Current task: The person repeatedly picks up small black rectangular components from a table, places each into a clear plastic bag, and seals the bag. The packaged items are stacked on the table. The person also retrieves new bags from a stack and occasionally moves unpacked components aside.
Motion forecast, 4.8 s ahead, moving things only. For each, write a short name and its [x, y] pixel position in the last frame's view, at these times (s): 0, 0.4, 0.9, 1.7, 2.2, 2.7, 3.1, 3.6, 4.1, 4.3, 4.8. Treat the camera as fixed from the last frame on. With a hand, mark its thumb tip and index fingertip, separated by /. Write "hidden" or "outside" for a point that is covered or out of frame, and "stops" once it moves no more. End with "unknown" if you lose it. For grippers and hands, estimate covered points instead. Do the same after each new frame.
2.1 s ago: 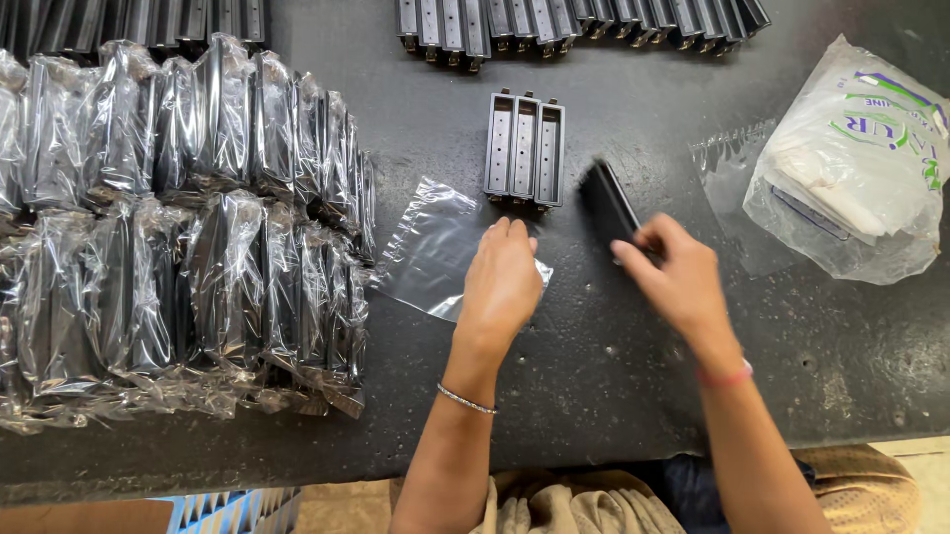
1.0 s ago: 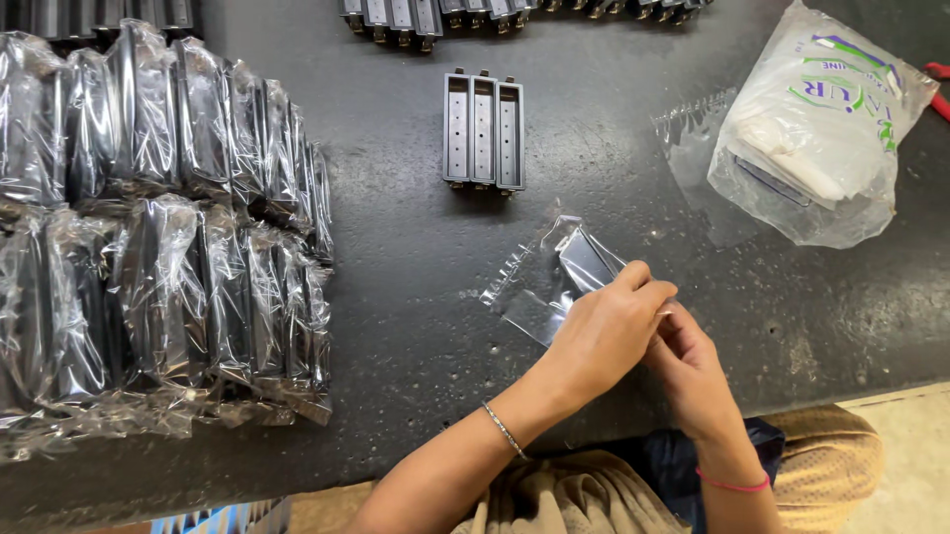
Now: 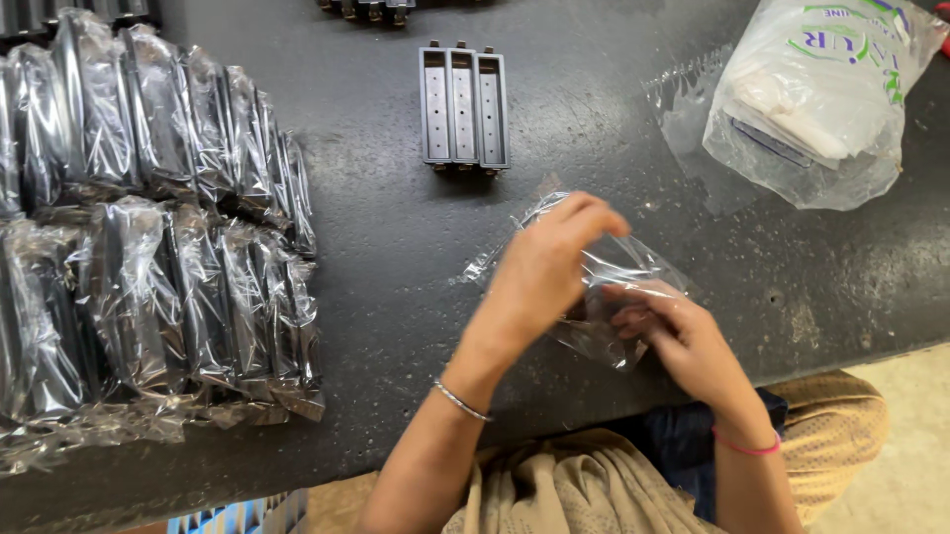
black rectangular component: [572, 282] [574, 295] [570, 275] [586, 259] [580, 212] [564, 244] [566, 249] [579, 230] [575, 214] [592, 218] [591, 218]
clear plastic bag: [586, 282] [582, 287] [582, 283] [584, 258] [581, 184] [557, 247] [563, 243] [588, 214] [588, 206] [600, 213] [606, 206]
left hand: [591, 246]/[619, 230] [577, 256]/[572, 255] [596, 236]/[539, 200] [596, 209]/[582, 220] [541, 202]/[476, 126] [565, 190]/[554, 182] [569, 213]/[570, 193] [601, 218]/[553, 167] [593, 215]/[567, 170] [597, 223]/[580, 174] [602, 217]/[584, 188]
right hand: [649, 327]/[619, 297] [691, 301]/[672, 288] [683, 283]/[671, 271] [626, 249]/[612, 211] [622, 197]/[612, 182] [595, 238]/[583, 214] [594, 233]/[584, 212] [605, 241]/[595, 209] [642, 222]/[660, 149] [634, 207]/[648, 179] [677, 179]/[664, 168]

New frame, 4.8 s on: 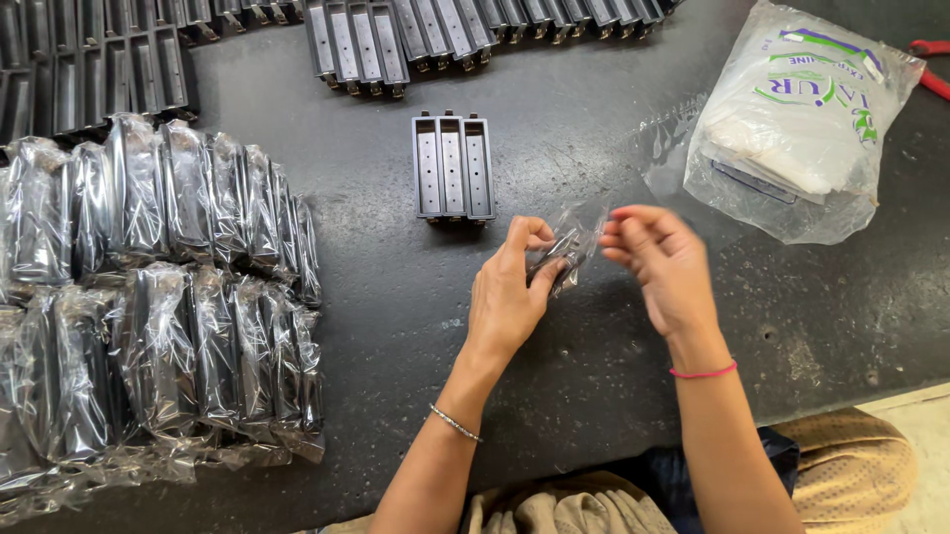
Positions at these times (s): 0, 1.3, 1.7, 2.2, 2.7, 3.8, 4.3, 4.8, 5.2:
black rectangular component: [549, 264] [582, 267] [576, 266] [570, 275] [564, 270] [575, 266] [561, 273] [568, 273] [570, 275]
clear plastic bag: [563, 252] [589, 263] [582, 262] [575, 272] [569, 267] [580, 262] [564, 270] [571, 269] [573, 274]
left hand: [560, 262]/[540, 236] [568, 278]/[595, 251] [560, 272]/[582, 249] [561, 278]/[578, 252] [552, 274]/[568, 247] [561, 269]/[578, 247] [552, 279]/[566, 251] [561, 277]/[563, 243] [562, 278]/[585, 243]
right hand: [632, 224]/[620, 214] [593, 251]/[585, 239] [612, 253]/[580, 236] [592, 272]/[576, 240] [575, 296]/[566, 238] [604, 255]/[577, 228] [585, 259]/[571, 239] stops

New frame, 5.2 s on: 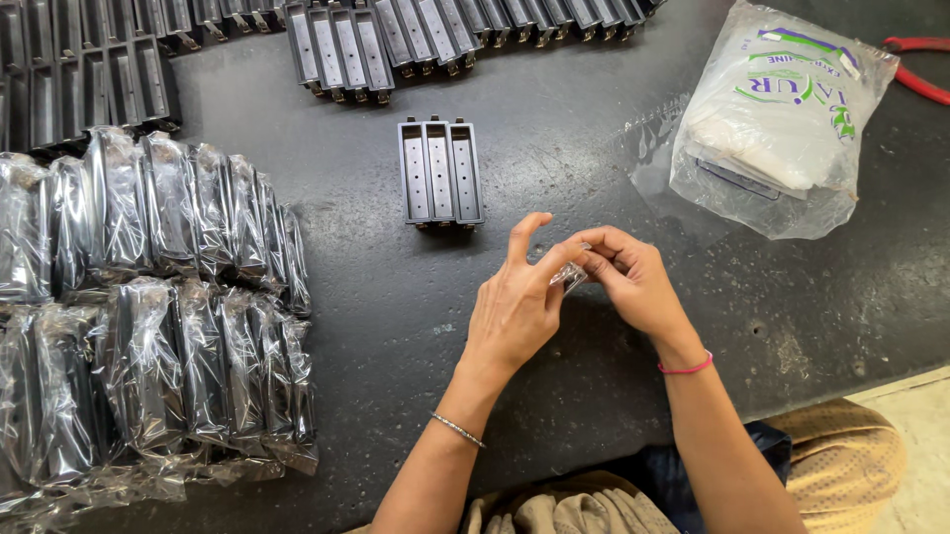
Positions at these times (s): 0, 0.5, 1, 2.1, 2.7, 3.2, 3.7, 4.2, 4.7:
black rectangular component: [564, 277] [557, 281] [560, 275] [371, 217] outside hidden hidden hidden hidden
clear plastic bag: [567, 276] [558, 279] [562, 273] [371, 213] outside hidden hidden hidden hidden
clear plastic bag: [663, 160] [663, 160] [663, 160] [663, 160] [663, 160] [663, 160] [663, 160] [663, 160] [636, 165]
left hand: [556, 281]/[577, 246] [560, 279]/[559, 253] [557, 280]/[552, 244] [389, 264]/[349, 204] [10, 393]/outside [26, 351]/outside [427, 216]/[402, 189] [441, 222]/[438, 203] [462, 248]/[461, 227]
right hand: [581, 254]/[569, 246] [571, 264]/[559, 247] [577, 253]/[564, 251] [613, 225]/[600, 208] [603, 245]/[584, 240] [593, 268]/[574, 265] [553, 286]/[539, 279] [645, 225]/[653, 211] [621, 225]/[628, 225]

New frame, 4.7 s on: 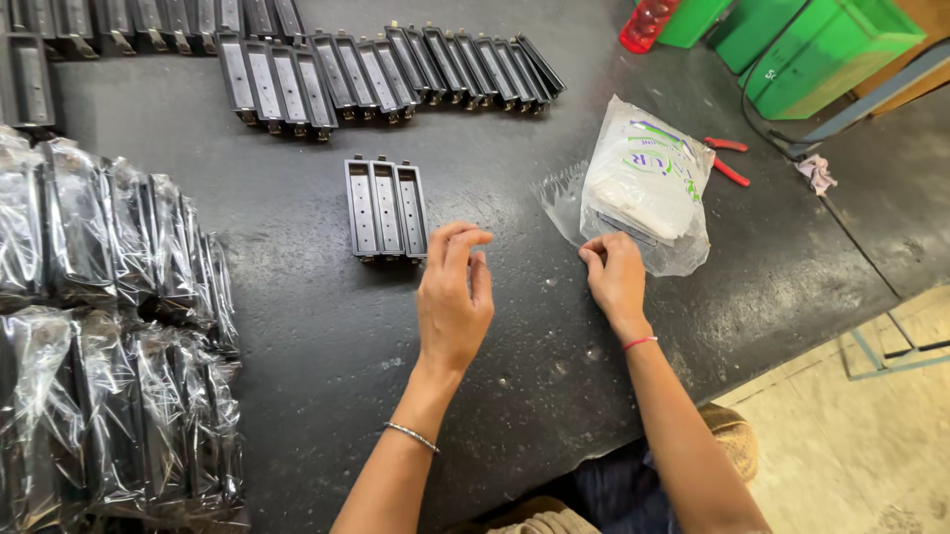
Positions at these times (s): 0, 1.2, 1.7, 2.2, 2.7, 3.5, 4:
clear plastic bag: [572, 208] [500, 297] [529, 291] [530, 332] [524, 354] [547, 345] [582, 283]
left hand: [482, 255]/[485, 235] [509, 238]/[506, 231] [509, 237]/[508, 242] [511, 235]/[512, 244] [479, 233]/[475, 247] [520, 269]/[533, 234] [581, 306]/[591, 302]
right hand: [582, 249]/[586, 249] [523, 249]/[523, 242] [525, 228]/[527, 256] [539, 231]/[534, 255] [540, 267]/[526, 281] [568, 329]/[556, 330] [561, 253]/[589, 232]

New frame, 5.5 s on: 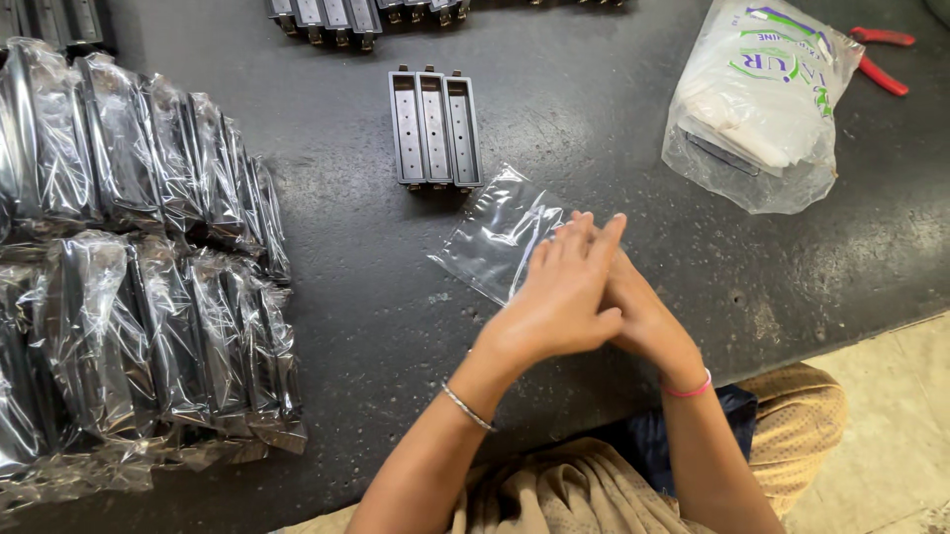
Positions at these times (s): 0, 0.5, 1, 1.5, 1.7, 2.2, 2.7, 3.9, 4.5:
clear plastic bag: [512, 240] [519, 238] [513, 235] [530, 235] [511, 229] [522, 227] [529, 218] [568, 234] [561, 264]
black rectangular component: [463, 131] [463, 131] [463, 131] [517, 143] [657, 183] [624, 288] [576, 214] [547, 220] [560, 275]
left hand: [610, 314]/[614, 210] [587, 286]/[600, 216] [581, 262]/[586, 240] [567, 255]/[574, 224] [568, 238]/[570, 212] [585, 246]/[585, 212] [600, 253]/[599, 206] [559, 220]/[561, 221] [551, 190]/[521, 193]
right hand: [575, 299]/[575, 227] [570, 305]/[570, 227] [500, 199]/[491, 169] [547, 146]/[552, 144] [734, 197]/[721, 202] [676, 313]/[666, 312] [596, 272]/[592, 261] [643, 294]/[630, 283] [656, 277]/[646, 266]

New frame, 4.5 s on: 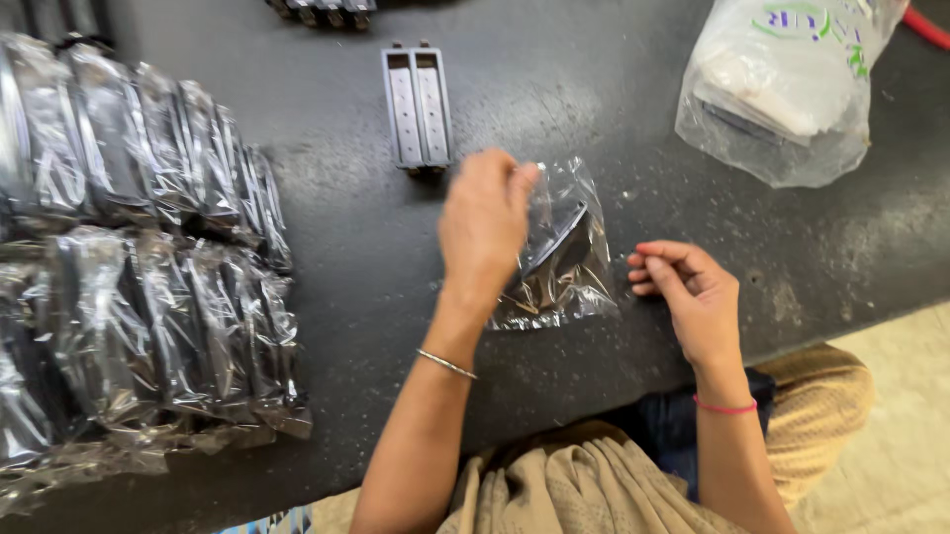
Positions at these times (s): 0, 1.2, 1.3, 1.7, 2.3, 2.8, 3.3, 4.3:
clear plastic bag: [552, 249] [548, 247] [547, 247] [553, 242] [544, 193] [558, 219] [558, 225] [580, 190]
black rectangular component: [554, 260] [554, 255] [556, 254] [557, 257] [554, 203] [562, 216] [557, 231] [560, 200]
left hand: [539, 173]/[510, 176] [544, 218]/[527, 218] [544, 215]/[527, 216] [544, 201]/[534, 198] [479, 141]/[438, 107] [561, 183]/[548, 175] [560, 186]/[561, 163] [582, 181]/[558, 165]
right hand: [655, 260]/[645, 248] [577, 306]/[571, 274] [593, 297]/[585, 276] [638, 243]/[636, 220] [588, 177]/[575, 166] [588, 203]/[572, 190] [581, 209]/[565, 199] [619, 179]/[603, 152]

